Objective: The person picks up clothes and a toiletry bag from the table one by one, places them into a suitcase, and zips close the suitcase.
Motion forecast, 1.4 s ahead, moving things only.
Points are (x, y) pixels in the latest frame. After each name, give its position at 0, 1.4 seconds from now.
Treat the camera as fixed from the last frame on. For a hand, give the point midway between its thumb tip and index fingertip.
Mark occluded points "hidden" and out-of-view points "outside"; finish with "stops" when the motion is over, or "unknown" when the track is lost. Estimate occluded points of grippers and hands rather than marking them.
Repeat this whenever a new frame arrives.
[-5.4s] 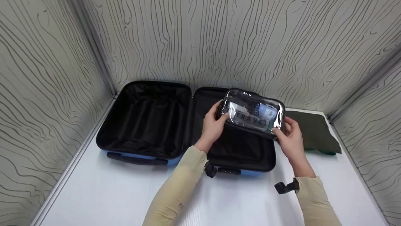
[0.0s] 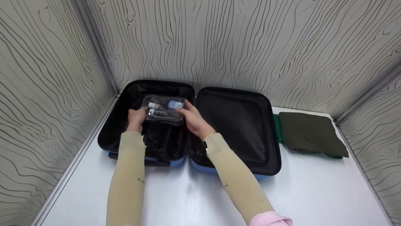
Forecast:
left hand: (142, 114) (186, 99)
right hand: (186, 109) (222, 107)

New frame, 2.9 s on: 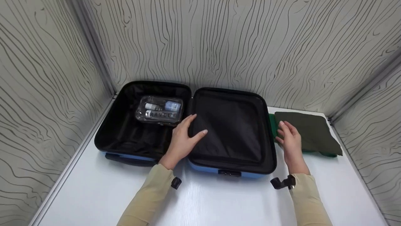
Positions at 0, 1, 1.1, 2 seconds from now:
left hand: (205, 128) (213, 137) stops
right hand: (289, 127) (323, 149) (322, 149) (311, 151)

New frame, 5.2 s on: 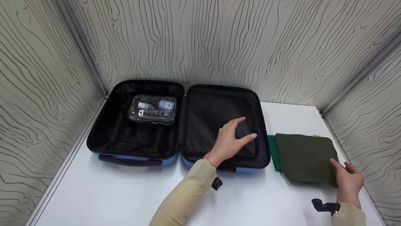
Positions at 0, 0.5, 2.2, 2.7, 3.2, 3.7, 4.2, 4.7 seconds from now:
folded olive garment: (306, 159) (306, 159) (307, 161) (309, 170) (310, 172) (312, 173) (307, 177) (310, 177)
left hand: (255, 131) (272, 129) (294, 175) (294, 182) (292, 182) (297, 182) (294, 184) (295, 180)
right hand: (344, 165) (343, 166) (336, 168) unknown

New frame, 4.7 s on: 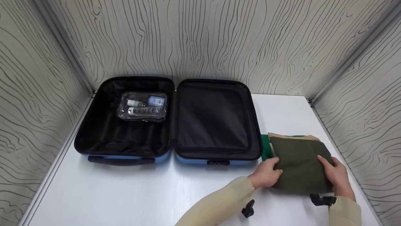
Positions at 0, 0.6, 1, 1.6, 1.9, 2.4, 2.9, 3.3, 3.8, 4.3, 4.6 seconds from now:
folded olive garment: (301, 165) (305, 160) (306, 155) (305, 143) (303, 140) (296, 133) (278, 122) (259, 117) (237, 116) (220, 111) (208, 108)
left hand: (287, 169) (290, 163) (290, 156) (287, 145) (286, 141) (278, 133) (260, 120) (245, 114) (238, 105) (221, 99) (206, 98)

